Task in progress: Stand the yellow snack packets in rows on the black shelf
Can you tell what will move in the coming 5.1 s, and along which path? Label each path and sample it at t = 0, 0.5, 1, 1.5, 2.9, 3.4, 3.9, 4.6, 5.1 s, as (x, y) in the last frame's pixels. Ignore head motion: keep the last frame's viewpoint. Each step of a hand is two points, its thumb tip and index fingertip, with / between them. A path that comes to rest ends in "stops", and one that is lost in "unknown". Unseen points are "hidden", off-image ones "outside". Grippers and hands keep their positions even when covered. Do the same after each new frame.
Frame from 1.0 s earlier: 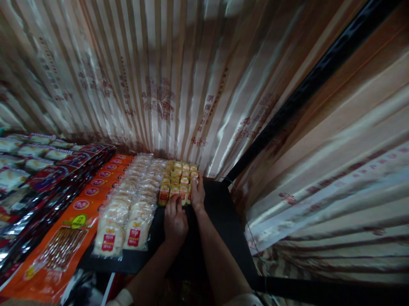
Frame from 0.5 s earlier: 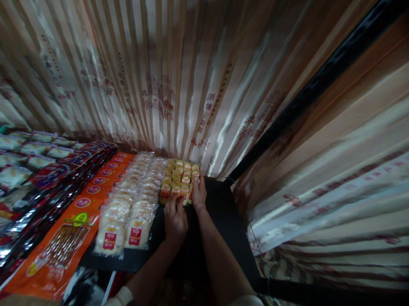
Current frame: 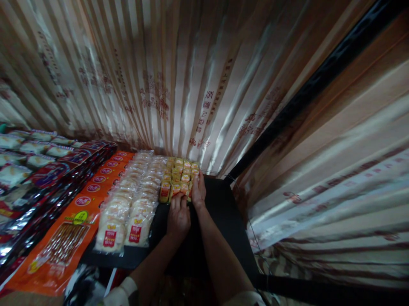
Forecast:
yellow snack packet: hidden hidden hidden hidden hidden hidden hidden (141, 294) (149, 275)
left hand: (185, 207)/(188, 197) (186, 211)/(188, 198) (186, 212)/(191, 202) (168, 239)/(179, 230) outside/(148, 280) (140, 299)/(146, 279) outside/(153, 298) outside/(145, 272) (135, 287)/(142, 275)
right hand: (197, 176)/(199, 170) (198, 177)/(201, 171) (206, 188)/(208, 180) (187, 212)/(193, 199) (156, 305)/(151, 290) (153, 296)/(149, 288) (145, 297)/(148, 288) outside/(141, 301) (150, 297)/(152, 281)

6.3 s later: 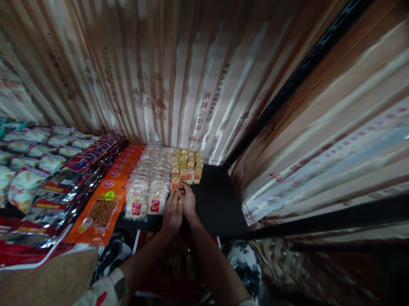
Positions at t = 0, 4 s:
left hand: (179, 202)/(179, 191) (171, 257)/(177, 252)
right hand: (178, 190)/(177, 186) (187, 247)/(182, 241)

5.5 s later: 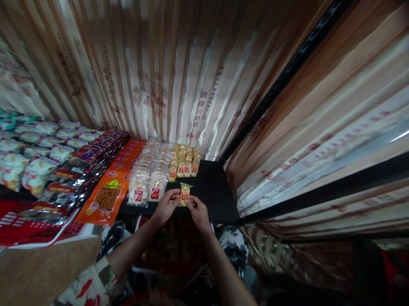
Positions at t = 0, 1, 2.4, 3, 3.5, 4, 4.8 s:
yellow snack packet: (185, 194) (182, 175) stops
left hand: (180, 200)/(181, 192) (179, 191)/(185, 183) (182, 190)/(187, 178) stops
right hand: (186, 200)/(185, 198) (185, 180)/(185, 176) (188, 163)/(182, 155) (187, 159)/(181, 155) (188, 156)/(184, 149) (187, 156)/(183, 151) (197, 166)/(193, 161)

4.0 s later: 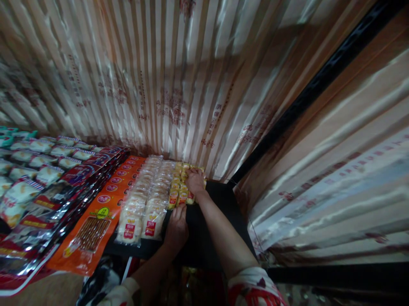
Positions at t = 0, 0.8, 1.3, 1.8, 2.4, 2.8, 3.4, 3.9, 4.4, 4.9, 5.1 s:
left hand: (181, 221)/(187, 207) (183, 222)/(188, 207) (184, 220)/(187, 207) (183, 221)/(188, 207) (182, 222)/(188, 208) (182, 222)/(187, 208) (183, 222)/(187, 209) (184, 223)/(190, 211) (184, 223)/(189, 213) stops
right hand: (189, 178)/(185, 172) (201, 194)/(196, 186) (194, 206)/(191, 196) (201, 204)/(197, 195) (208, 181)/(208, 176) unknown

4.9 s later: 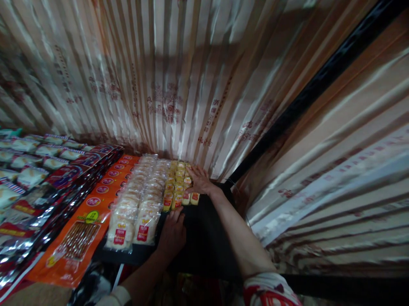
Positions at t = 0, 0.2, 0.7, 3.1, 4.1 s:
yellow snack packet: hidden hidden hidden (147, 285) (170, 221)
left hand: (179, 226)/(185, 216) (180, 226)/(186, 216) (180, 227)/(185, 225) (137, 305)/(140, 288) (159, 262)/(163, 241)
right hand: (186, 193)/(186, 167) (186, 191)/(186, 169) (190, 259)/(188, 248) outside (170, 236)/(171, 229)

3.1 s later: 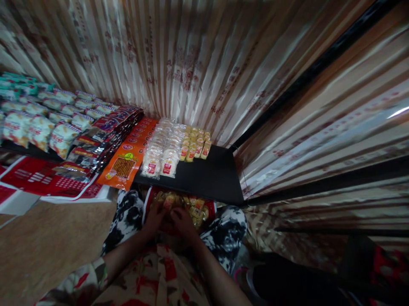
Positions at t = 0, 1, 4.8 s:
yellow snack packet: (169, 203) (187, 166) (183, 160)
left hand: (166, 208)/(165, 202) (183, 182)/(185, 173) (162, 201)/(165, 196)
right hand: (172, 212)/(169, 212) (189, 171)/(189, 169) unknown

